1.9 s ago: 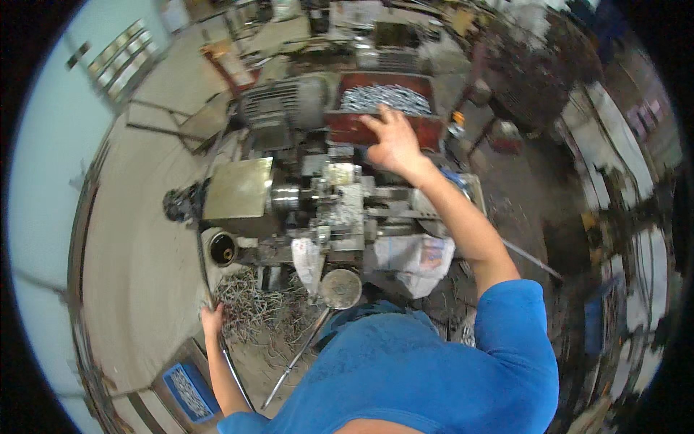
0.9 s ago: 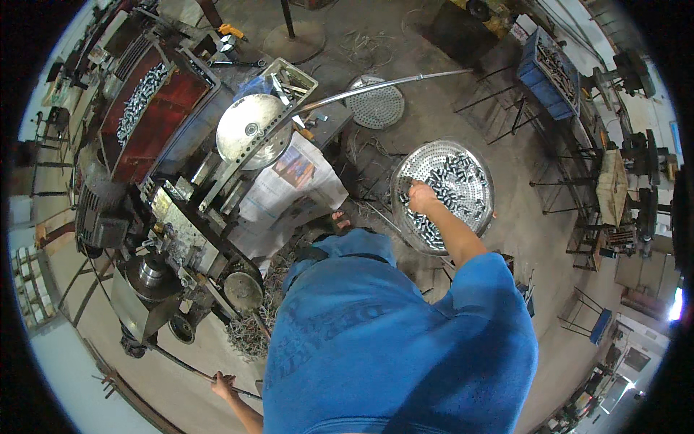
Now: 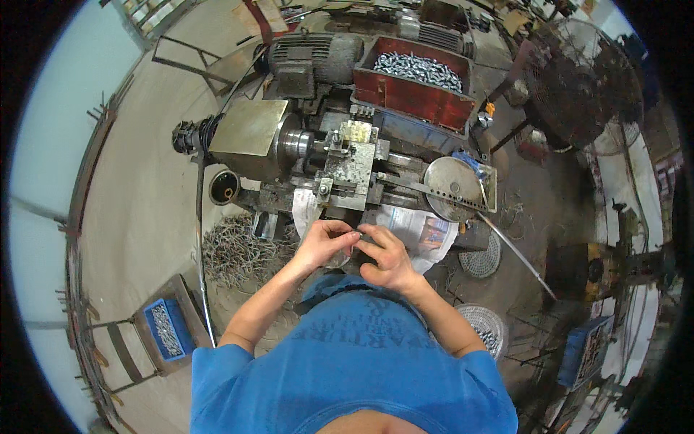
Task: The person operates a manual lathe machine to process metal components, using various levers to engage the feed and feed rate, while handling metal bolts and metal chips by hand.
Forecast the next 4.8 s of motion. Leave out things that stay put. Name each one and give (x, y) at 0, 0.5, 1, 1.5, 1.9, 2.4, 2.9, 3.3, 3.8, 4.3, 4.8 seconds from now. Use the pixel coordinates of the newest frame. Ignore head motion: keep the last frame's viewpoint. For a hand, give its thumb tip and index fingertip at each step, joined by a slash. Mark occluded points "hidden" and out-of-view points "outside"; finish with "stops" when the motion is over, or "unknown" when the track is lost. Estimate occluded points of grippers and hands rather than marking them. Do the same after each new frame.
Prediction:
long black and steel collet lever: (200, 250) (200, 250) (200, 257) (190, 241) (169, 233) (178, 241) stops
long steel feed lever with large disc: (490, 225) (490, 225) (490, 225) (490, 225) (490, 225) (490, 225) (494, 235) (466, 246) (456, 245) (495, 224) (500, 231)
small steel bolt: (359, 232) (320, 203) (318, 179) (316, 160) (314, 148) (321, 147) stops
left hand: (357, 235)/(357, 240) (299, 225)/(302, 221) (199, 267)/(194, 265) (193, 260)/(190, 260) (174, 239)/(168, 234) (256, 231)/(255, 227) (257, 262)/(254, 255) (294, 292)/(292, 285) (290, 289)/(292, 282) (298, 292)/(297, 283) (260, 231)/(252, 227)
right hand: (367, 264)/(358, 242) (340, 223)/(328, 206) (329, 160)/(330, 153) (325, 156)/(331, 150) (327, 170)/(324, 156) (440, 246)/(442, 232) (510, 262)/(517, 256) (468, 294)/(475, 295) (443, 298)/(447, 299) (506, 249)/(521, 237) (446, 316)/(454, 308)

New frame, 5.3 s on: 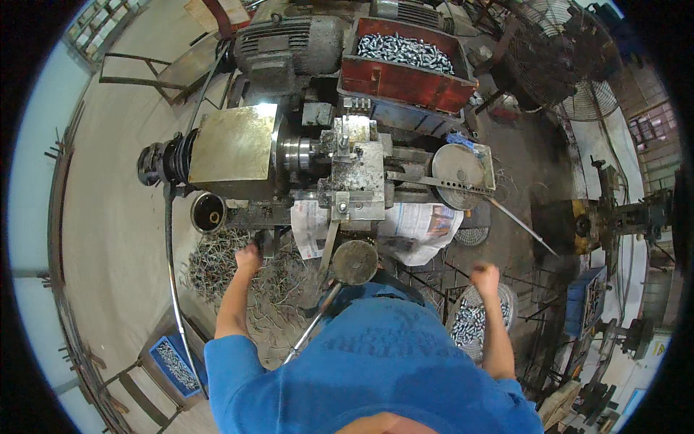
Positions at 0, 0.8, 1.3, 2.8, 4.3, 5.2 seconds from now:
long black and steel collet lever: (172, 282) (204, 294) (197, 286) (205, 287) (205, 327) (205, 291)
small steel bolt: (320, 154) (359, 106) (389, 72) hidden hidden hidden
small steel bolt: hidden hidden hidden (471, 296) (331, 227) (317, 144)
left hand: (259, 249)/(255, 248) (216, 306)/(211, 316) (210, 289)/(208, 294) (207, 293)/(196, 280) (302, 258)/(300, 253) (217, 293)/(211, 300)
right hand: (472, 275)/(474, 266) (316, 167)/(317, 160) (392, 112)/(387, 92) (461, 300)/(465, 290) (353, 230)/(335, 219) (335, 164)/(328, 157)

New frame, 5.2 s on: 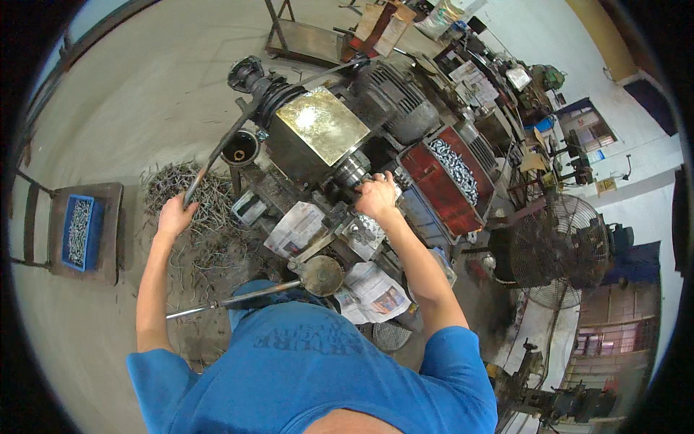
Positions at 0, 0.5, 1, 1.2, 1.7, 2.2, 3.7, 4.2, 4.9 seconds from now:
long black and steel collet lever: (192, 193) (188, 184) (194, 184) (161, 160) stops
long steel feed lever with large disc: (441, 323) (441, 323) (441, 323) (441, 323) (441, 323) (441, 323) (413, 325) (436, 322) (436, 322)
left hand: (195, 206)/(184, 205) (188, 205)/(180, 201) (185, 205)/(180, 201) (148, 176)/(147, 172) (203, 183)/(197, 177) (230, 202)/(230, 201) (232, 292)/(239, 287) (228, 234)/(223, 226) (242, 214)/(233, 211)
right hand: (362, 202)/(361, 194) (361, 205)/(357, 192) (355, 198)/(360, 195) (355, 198)/(355, 191) (378, 251)/(381, 233) (409, 333)/(416, 323) (405, 358)/(408, 362) (388, 352)/(407, 346) (367, 369)/(371, 365)

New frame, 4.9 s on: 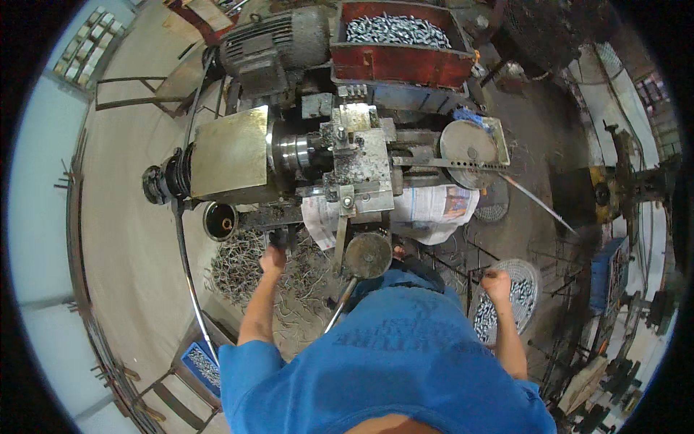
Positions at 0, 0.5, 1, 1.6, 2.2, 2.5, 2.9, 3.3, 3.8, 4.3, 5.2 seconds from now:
long black and steel collet lever: (191, 288) (191, 288) (223, 291) (218, 294) (201, 286) (210, 296) (226, 316) (226, 316) (226, 316) (221, 309) (180, 296)
small steel bolt: hidden hidden hidden hidden hidden (484, 279) (454, 231) (420, 236) (367, 234) (314, 142) (320, 146)
left hand: (281, 247)/(274, 251) (225, 261)/(220, 254) (241, 305)/(237, 317) (227, 290)/(224, 285) (216, 295)/(208, 285) (216, 297)/(212, 291) (348, 246)/(351, 239) (409, 230)/(421, 239) (359, 233)/(366, 248) (220, 317)/(215, 310) (183, 303)/(179, 299)
right hand: (485, 279)/(487, 270) (337, 168)/(331, 155) (321, 163)/(322, 156) (428, 196)/(421, 166) (482, 300)/(487, 292) (477, 285)/(481, 285) (469, 258)/(457, 236) (437, 263)/(421, 243) (390, 251)/(371, 241) (328, 156)/(325, 149) (336, 165)/(328, 153)

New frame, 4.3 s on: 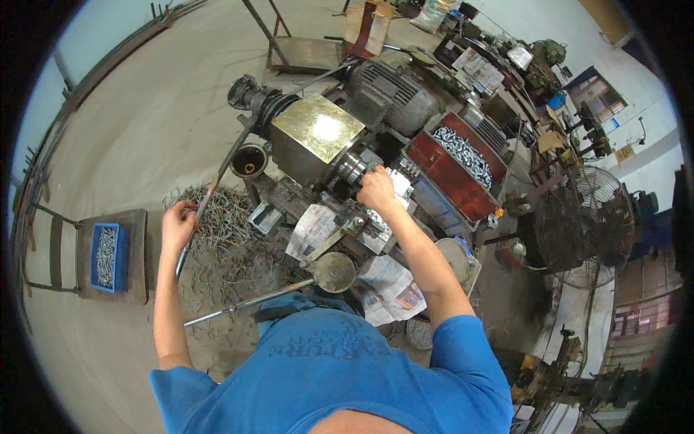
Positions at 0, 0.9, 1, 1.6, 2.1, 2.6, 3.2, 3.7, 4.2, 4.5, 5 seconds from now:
long black and steel collet lever: (202, 208) (171, 172) (176, 166) (186, 183) (186, 183) (186, 183) (186, 183) (186, 183) (186, 183) (186, 183) (206, 208)
long steel feed lever with large disc: (463, 315) (463, 315) (463, 315) (463, 315) (450, 317) (425, 316) (456, 314) (465, 315) stops
lathe tool slide block: (377, 220) (377, 220) (377, 220) (377, 220) (362, 210) (367, 206) (380, 211) stops
small steel bolt: (364, 176) (368, 181) (368, 179) (369, 180) (369, 180) (369, 180) (369, 180) (369, 180) (369, 180) (369, 180) (410, 162)
left hand: (193, 213)/(193, 206) (163, 180)/(164, 174) (173, 174)/(174, 165) (240, 209)/(240, 204) (260, 289)/(259, 279) (261, 292)/(264, 288) (265, 297)/(268, 293) (250, 221)/(245, 211) (261, 225)/(256, 219) (255, 209)/(249, 204) (202, 226)/(189, 229)
right hand: (364, 192)/(366, 186) (367, 200)/(368, 189) (370, 208)/(370, 190) (436, 319)/(440, 307) (457, 352)/(463, 350) (397, 359)/(398, 362) (461, 344)/(473, 344) (392, 364)/(401, 359) (404, 363)/(408, 357) (398, 240)/(404, 222) (357, 193)/(360, 189)

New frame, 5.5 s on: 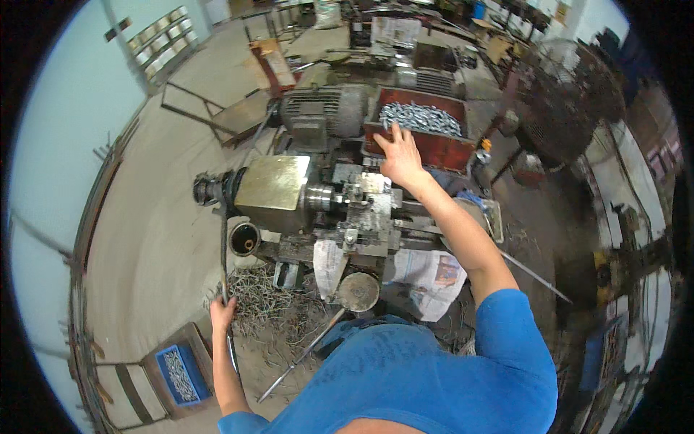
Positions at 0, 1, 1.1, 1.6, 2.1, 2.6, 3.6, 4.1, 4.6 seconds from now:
long black and steel collet lever: (224, 291) (213, 283) (212, 288) (220, 306) (226, 299) (226, 299) (227, 306) (198, 295) (191, 294)
small steel bolt: hidden (468, 357) (466, 356) (458, 330) (444, 286) (376, 278) (335, 199) stops
left hand: (234, 300)/(231, 306) (220, 288)/(218, 290) (220, 290)/(218, 292) (227, 295)/(226, 298) (315, 266)/(310, 258) (378, 276)/(374, 282) (223, 313)/(216, 308) (200, 306)/(198, 302) (237, 285)/(231, 281)
right hand: (384, 166)/(379, 143) (467, 362)/(470, 364) (466, 361)/(470, 362) (470, 361)/(472, 364) (447, 311)/(447, 290) (389, 302)/(377, 284) (345, 211)/(346, 206) (348, 210)/(348, 205) (373, 237)/(366, 222)

